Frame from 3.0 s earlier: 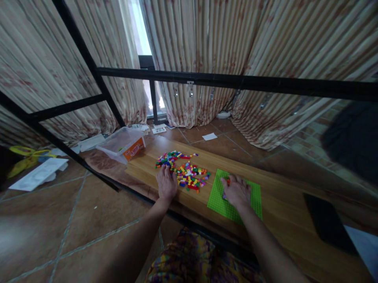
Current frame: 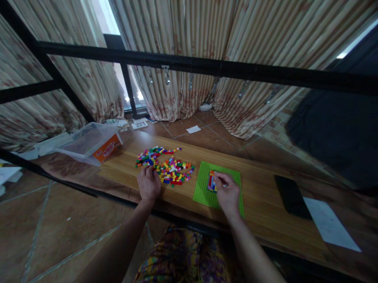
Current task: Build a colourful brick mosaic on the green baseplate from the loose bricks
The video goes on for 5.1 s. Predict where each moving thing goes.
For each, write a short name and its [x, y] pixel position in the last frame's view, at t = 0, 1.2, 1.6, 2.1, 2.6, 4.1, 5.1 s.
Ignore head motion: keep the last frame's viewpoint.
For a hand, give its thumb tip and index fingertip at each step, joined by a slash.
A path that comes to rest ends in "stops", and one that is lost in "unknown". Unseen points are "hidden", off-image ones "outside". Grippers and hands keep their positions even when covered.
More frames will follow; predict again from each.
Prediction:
small toy brick: hidden hidden hidden hidden hidden [226, 184] [221, 174]
right hand: [215, 178]/[212, 177] [221, 173]/[216, 167] [220, 173]/[215, 169] [227, 171]/[225, 167] [198, 176]/[193, 175] [228, 183]/[225, 182] [223, 174]/[218, 175]

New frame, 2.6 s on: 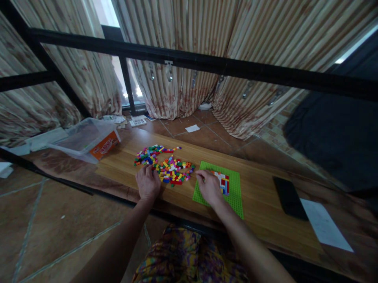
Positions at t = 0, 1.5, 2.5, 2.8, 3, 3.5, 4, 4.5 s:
small toy brick: hidden [226, 184] [221, 174] [220, 174] [220, 173] [220, 173] hidden hidden
right hand: [198, 175]/[194, 175] [229, 183]/[225, 182] [223, 174]/[218, 175] [222, 174]/[218, 176] [221, 175]/[219, 177] [222, 175]/[219, 177] [220, 171]/[216, 170] [191, 174]/[186, 174]

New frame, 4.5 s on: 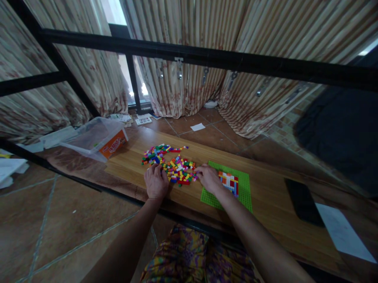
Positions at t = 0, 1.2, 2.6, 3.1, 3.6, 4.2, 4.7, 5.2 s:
small toy brick: [197, 172] [227, 176] [228, 175] [228, 175] [228, 175] hidden hidden hidden
right hand: [198, 174]/[193, 174] [231, 177]/[227, 176] [231, 178]/[226, 178] [232, 180]/[226, 177] [231, 180]/[225, 178] [201, 184]/[197, 184] [195, 180]/[191, 181] [228, 182]/[224, 180]

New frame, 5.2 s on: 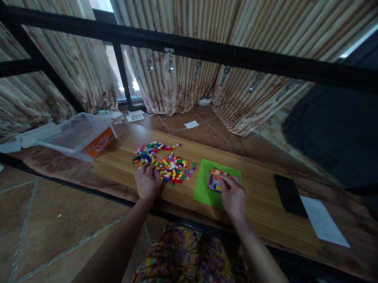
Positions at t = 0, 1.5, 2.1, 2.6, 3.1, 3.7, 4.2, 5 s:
small toy brick: [219, 178] [226, 173] [226, 172] [230, 171] [224, 170] hidden hidden hidden
small toy brick: hidden hidden hidden hidden hidden hidden [188, 173] [203, 182]
right hand: [220, 180]/[216, 178] [226, 172]/[225, 170] [224, 172]/[224, 169] [229, 170]/[229, 168] [223, 168]/[222, 169] [221, 169]/[221, 171] [190, 174]/[187, 173] [205, 184]/[201, 181]

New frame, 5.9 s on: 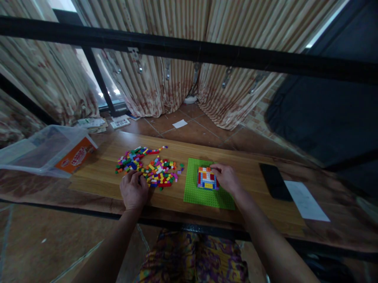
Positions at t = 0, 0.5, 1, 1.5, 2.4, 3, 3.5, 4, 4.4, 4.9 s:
small toy brick: hidden hidden hidden hidden hidden hidden [182, 175] [207, 166] stops
right hand: [213, 169]/[208, 168] [213, 169]/[210, 168] [212, 169]/[209, 169] [220, 165]/[218, 164] [179, 177]/[175, 177] [173, 179]/[171, 178] [184, 177]/[181, 176] [209, 166]/[204, 166] stops

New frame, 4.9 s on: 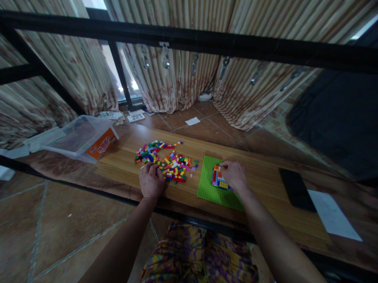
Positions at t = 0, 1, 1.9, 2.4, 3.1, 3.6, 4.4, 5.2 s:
small toy brick: hidden hidden hidden hidden [236, 174] [232, 169] [230, 168] [221, 167]
right hand: [224, 167]/[219, 167] [223, 180]/[219, 178] [187, 180]/[180, 180] [186, 179]/[182, 182] [237, 176]/[232, 174] [233, 169]/[229, 161] [230, 171]/[228, 162] [220, 165]/[219, 167]

